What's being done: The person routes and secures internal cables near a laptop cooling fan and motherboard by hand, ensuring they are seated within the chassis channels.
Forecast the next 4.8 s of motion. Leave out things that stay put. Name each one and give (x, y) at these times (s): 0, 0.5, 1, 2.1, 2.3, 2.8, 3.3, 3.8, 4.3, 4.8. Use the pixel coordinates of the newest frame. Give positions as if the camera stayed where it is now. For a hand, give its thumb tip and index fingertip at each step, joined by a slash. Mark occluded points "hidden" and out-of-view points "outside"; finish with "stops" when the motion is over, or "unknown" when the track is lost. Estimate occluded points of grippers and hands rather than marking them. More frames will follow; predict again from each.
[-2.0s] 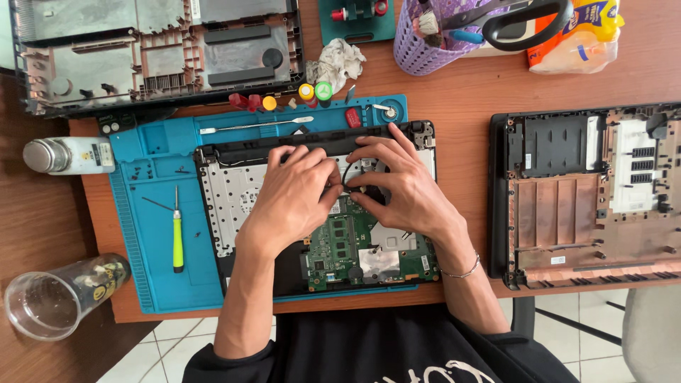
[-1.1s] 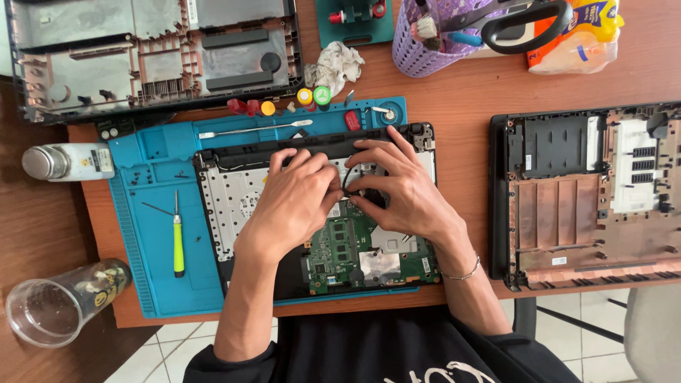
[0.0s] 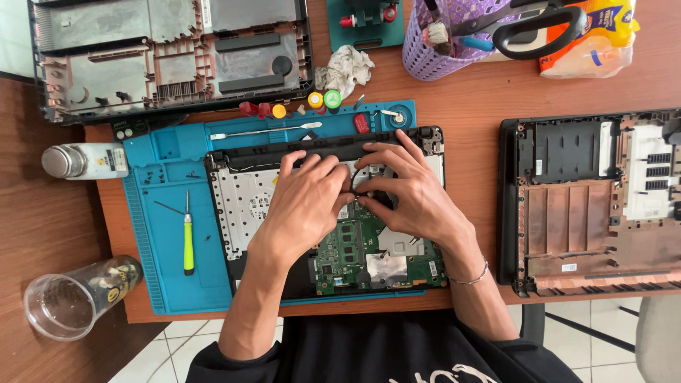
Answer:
left hand: (348, 197)/(343, 184) (348, 195)/(341, 188) (347, 186)/(340, 185) (348, 181)/(343, 179) (346, 182)/(342, 181) (343, 196)/(341, 189) stops
right hand: (362, 203)/(362, 195) (362, 202)/(360, 193) (366, 198)/(358, 186) (365, 183)/(363, 179) (364, 185)/(362, 181) (359, 195)/(357, 185) (362, 196)/(357, 186) stops

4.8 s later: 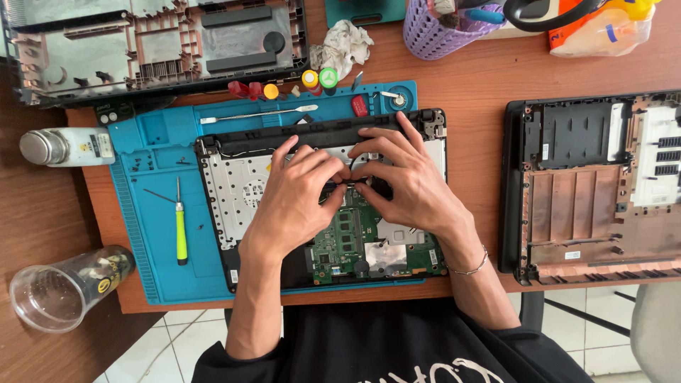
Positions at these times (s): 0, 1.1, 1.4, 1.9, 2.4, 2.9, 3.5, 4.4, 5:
right hand: (361, 189)/(355, 181) (361, 189)/(358, 183) (370, 188)/(357, 181) (373, 189)/(367, 184) (375, 192)/(372, 182) (372, 193)/(370, 186) (371, 194)/(370, 186) (357, 188)/(358, 176) (368, 179)/(360, 172)

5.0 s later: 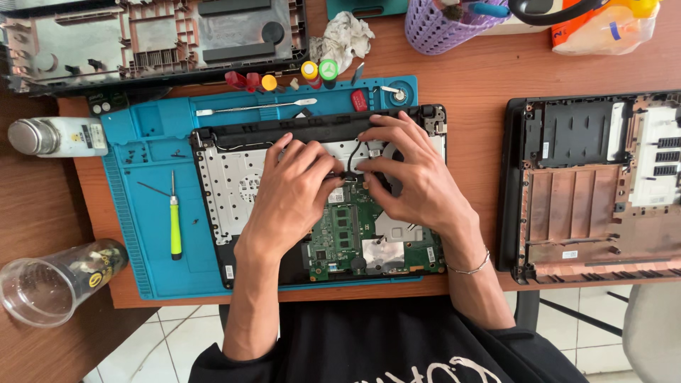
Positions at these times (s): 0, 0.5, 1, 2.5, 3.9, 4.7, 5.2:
left hand: (339, 184)/(336, 172) (339, 174)/(335, 164) (339, 170)/(333, 166) (342, 177)/(338, 168) (350, 157)/(342, 160) (342, 174)/(339, 170) (336, 175)/(336, 169)
right hand: (369, 176)/(361, 169) (362, 184)/(360, 172) (368, 183)/(363, 174) (390, 159)/(386, 134) (401, 153)/(397, 145) (431, 135)/(428, 112) (443, 129)/(432, 111)

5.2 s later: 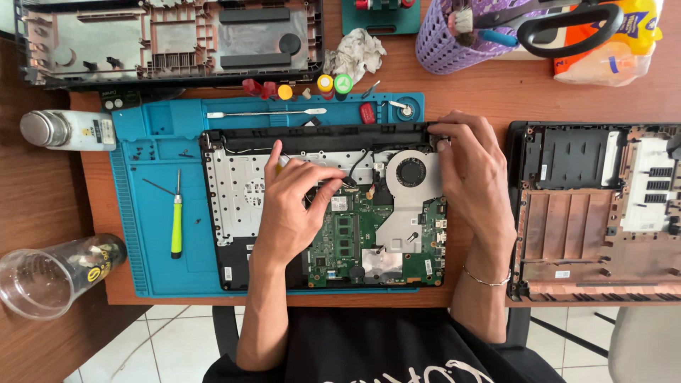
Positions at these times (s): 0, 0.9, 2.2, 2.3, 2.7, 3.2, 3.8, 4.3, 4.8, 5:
wire bundle with white connector: (375, 182) (375, 182) (408, 180) (411, 178) (415, 176) (401, 178) (391, 178) (391, 179) (388, 181) (382, 185)
left hand: (340, 183)/(340, 177) (335, 176)/(335, 171) (346, 197)/(343, 193) (348, 199)/(345, 194) (346, 194)/(345, 177) (344, 192)/(342, 180) (342, 188)/(341, 178) (344, 192)/(339, 180) (339, 189)/(338, 183) (339, 188)/(337, 183)
right hand: (445, 145)/(435, 127) (388, 180)/(384, 149) (408, 172)/(399, 162) (413, 174)/(402, 161) (419, 176)/(407, 160) (407, 174)/(394, 163) (398, 177)/(387, 168) (399, 179)/(388, 168) (396, 179)/(385, 170) (400, 184)/(378, 175)

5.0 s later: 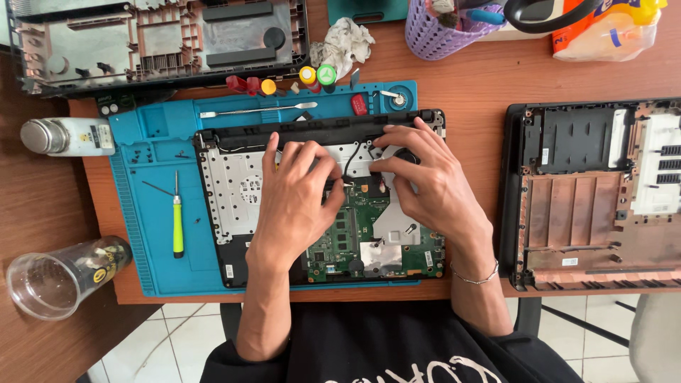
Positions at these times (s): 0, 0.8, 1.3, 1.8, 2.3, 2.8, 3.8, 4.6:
right hand: (398, 175)/(374, 167) (359, 188)/(358, 177) (360, 186)/(357, 175) (358, 186)/(357, 178) (358, 186)/(358, 176) (364, 189)/(357, 180) stops

